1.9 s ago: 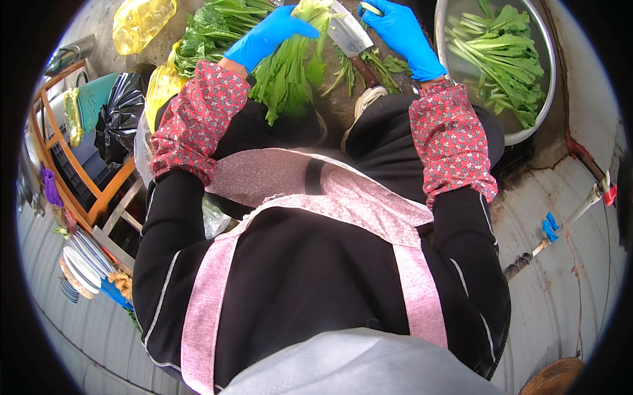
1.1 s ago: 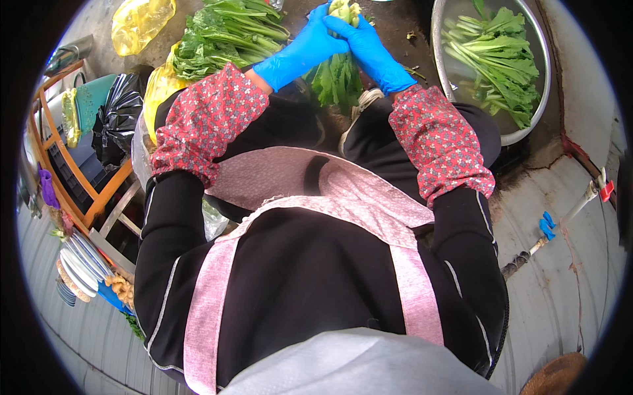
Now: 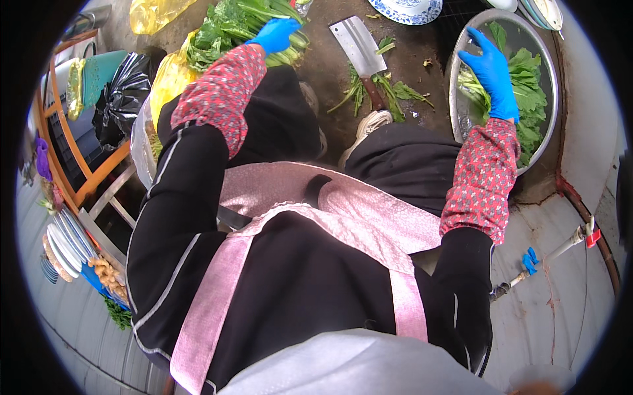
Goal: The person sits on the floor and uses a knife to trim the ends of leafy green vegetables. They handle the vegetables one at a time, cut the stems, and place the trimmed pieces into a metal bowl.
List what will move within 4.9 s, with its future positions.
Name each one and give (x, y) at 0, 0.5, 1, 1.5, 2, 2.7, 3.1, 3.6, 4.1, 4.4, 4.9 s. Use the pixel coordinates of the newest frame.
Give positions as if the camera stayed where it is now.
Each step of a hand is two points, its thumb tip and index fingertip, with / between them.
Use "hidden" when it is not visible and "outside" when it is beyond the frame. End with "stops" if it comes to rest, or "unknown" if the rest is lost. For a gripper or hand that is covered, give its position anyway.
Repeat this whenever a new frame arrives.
cleaver with wooden handle: (360, 51) (360, 51) (360, 51) (362, 51) (378, 32) (348, 34) (338, 33) (358, 39) (362, 41) (359, 49) (376, 48)
bunch of leafy greens: hidden (248, 23) (237, 25) (243, 18) (265, 33) (300, 61) (299, 64) (289, 75) (283, 68) (279, 67) (282, 59)
left hand: (287, 43)/(300, 26) (271, 66)/(279, 44) (257, 64)/(283, 51) (259, 34)/(274, 9) (293, 7)/outside (345, 31)/(346, 3) (339, 31)/(341, 7) (340, 44)/(342, 24) (343, 49)/(340, 30) (327, 53)/(329, 34) (320, 37)/(320, 22)
right hand: (461, 53)/(467, 29) (428, 52)/(429, 35) (383, 80)/(385, 73) (365, 84)/(374, 81) (363, 72)/(369, 65) (373, 72)/(385, 65) (371, 75)/(381, 66) (377, 75)/(386, 75) (372, 74)/(382, 76) (370, 80)/(378, 83) (376, 81)/(383, 90)

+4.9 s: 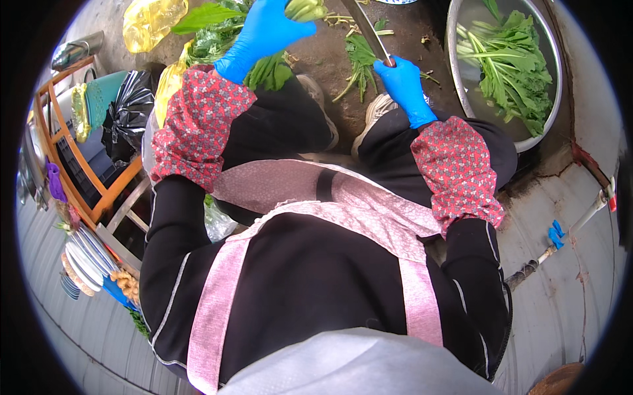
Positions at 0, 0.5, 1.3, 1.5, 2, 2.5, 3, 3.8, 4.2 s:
cleaver with wooden handle: (363, 25) (313, 16) (365, 41) (355, 31) hidden hidden hidden hidden hidden
bunch of leafy greens: (275, 51) (275, 57) (282, 49) (284, 39) (347, 64) (343, 73) (346, 77) (334, 81) (338, 75)
left hand: (308, 25)/(306, 11) (290, 1)/outside (309, 26)/(305, 14) (311, 26)/(314, 12) (330, 6)/outside (311, 15)/(338, 6) (321, 31)/(330, 25) (335, 30)/(341, 26) (339, 36)/(353, 20)
right hand: (374, 63)/(384, 71) (350, 55)/(360, 50) (375, 59)/(386, 61) (375, 63)/(383, 59) (325, 16)/outside (338, 25)/(336, 17) (357, 26)/(352, 26) (363, 28)/(353, 26) (367, 28)/(361, 28)

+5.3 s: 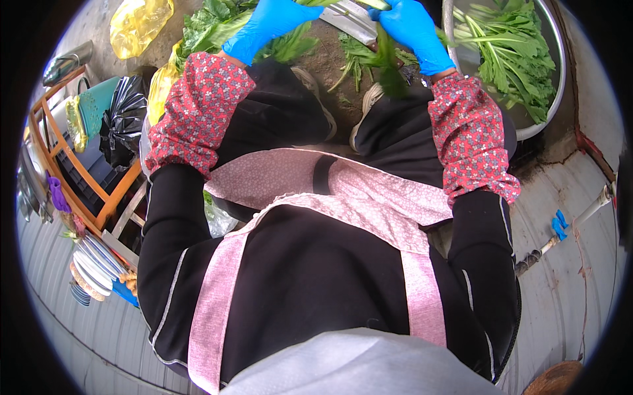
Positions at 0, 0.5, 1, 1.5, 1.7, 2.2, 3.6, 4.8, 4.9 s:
bunch of leafy greens: (295, 38) (325, 45) (320, 54) (272, 44) (325, 46) (342, 43) (338, 48) (351, 49) (348, 53)
left hand: (316, 13)/outside (330, 16)/(344, 2) (328, 15)/(334, 4) (300, 1)/outside (328, 5)/outside (320, 1)/(341, 6) (325, 15)/(328, 15) (341, 21)/(352, 21) (345, 24)/(352, 22)
right hand: (372, 13)/(371, 4) (353, 1)/(347, 1) (362, 8)/(350, 4) outside outside outside (368, 5)/outside outside outside

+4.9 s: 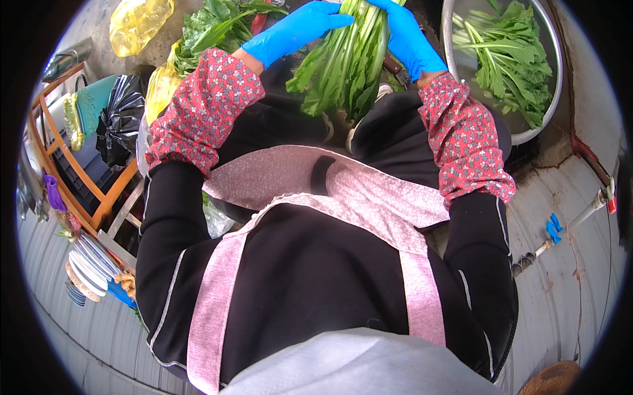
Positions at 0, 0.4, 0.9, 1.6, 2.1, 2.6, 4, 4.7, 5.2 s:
cleaver with wooden handle: (342, 21) (342, 21) (342, 21) (342, 21) (342, 21) (342, 21) (346, 17) outside outside
bunch of leafy greens: (348, 57) (342, 53) (371, 41) (534, 64) (507, 53) (507, 53) (507, 53) (507, 53) hidden
large bunch of leafy greens: hidden hidden hidden hidden (221, 36) (224, 41) (204, 57) (319, 50) (331, 66)
left hand: (345, 28)/(351, 26) (349, 28)/(356, 19) (349, 47)/(361, 18) (219, 27)/(221, 10) (246, 76)/(254, 40) (260, 72)/(269, 39) (193, 38)/(190, 17) (330, 14)/outside (346, 49)/(347, 21)
right hand: outside (351, 3)/outside outside (512, 38)/(510, 23) (471, 11)/outside (398, 48)/(395, 33) (392, 61)/(404, 69) (348, 19)/(365, 16) (369, 25)/(383, 24)

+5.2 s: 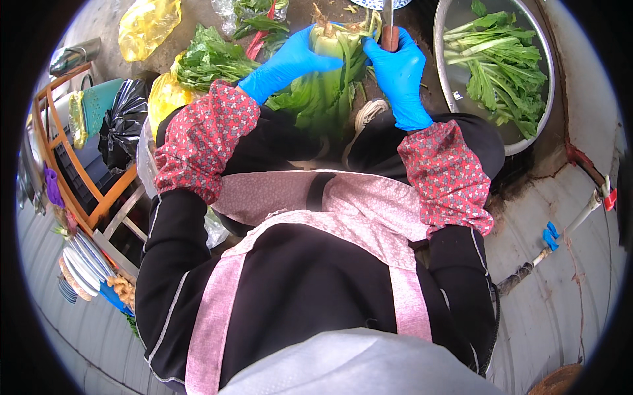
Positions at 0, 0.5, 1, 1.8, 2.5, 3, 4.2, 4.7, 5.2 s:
cleaver with wooden handle: (389, 10) (384, 18) (307, 29) (328, 37) (304, 38) (321, 43) (359, 45) (328, 48) (315, 58)
large bunch of leafy greens: (326, 79) (300, 67) (279, 72) (276, 79) (256, 64) (251, 65) (240, 59) (254, 53) (264, 64)
left hand: (341, 63)/(342, 37) (323, 43)/(313, 12) (317, 25)/(313, 6) (313, 39)/(313, 29) (320, 52)/(314, 49) (327, 48)/(317, 48) (299, 53)/(297, 32) (310, 66)/(311, 37) (302, 71)/(314, 39)
right hand: (363, 40)/(376, 39) (368, 49)/(385, 49) (337, 70)/(357, 62) (353, 76)/(369, 76) (342, 78)/(357, 70) (334, 75)/(352, 72) (357, 73)/(370, 78) (346, 79)/(357, 71) (347, 91)/(353, 83)

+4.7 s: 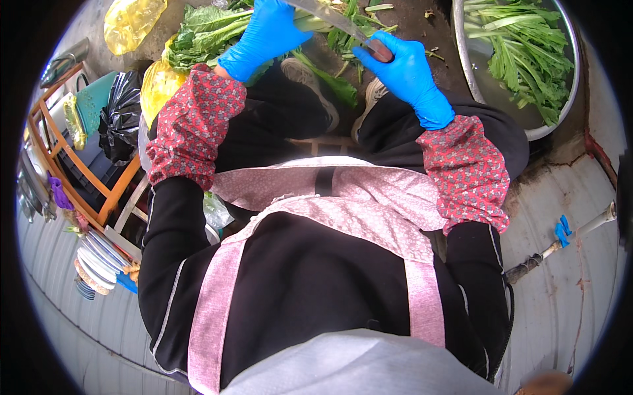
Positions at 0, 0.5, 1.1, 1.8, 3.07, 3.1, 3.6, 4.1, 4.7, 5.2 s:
cleaver with wooden handle: (331, 19) (316, 31) (286, 29) (326, 22) (332, 13) (328, 10) outside (345, 15) hidden hidden
large bunch of leafy greens: (247, 30) (260, 41) (256, 61) (265, 45) (274, 33) (275, 34) (283, 39) (296, 33) (344, 69) (331, 64)
left hand: (312, 39)/(312, 7) (303, 45)/(315, 10) (300, 32)/outside (303, 31)/(307, 3) (286, 52)/(301, 17) (285, 54)/(302, 19) (293, 48)/(307, 19) (303, 56)/(325, 7) outside (309, 20)/(325, 0)
right hand: (353, 53)/(366, 44) (355, 67)/(362, 57) (357, 65)/(365, 55) (347, 60)/(363, 56) (355, 49)/(366, 44) (354, 47)/(363, 41) outside outside outside (351, 0)/outside

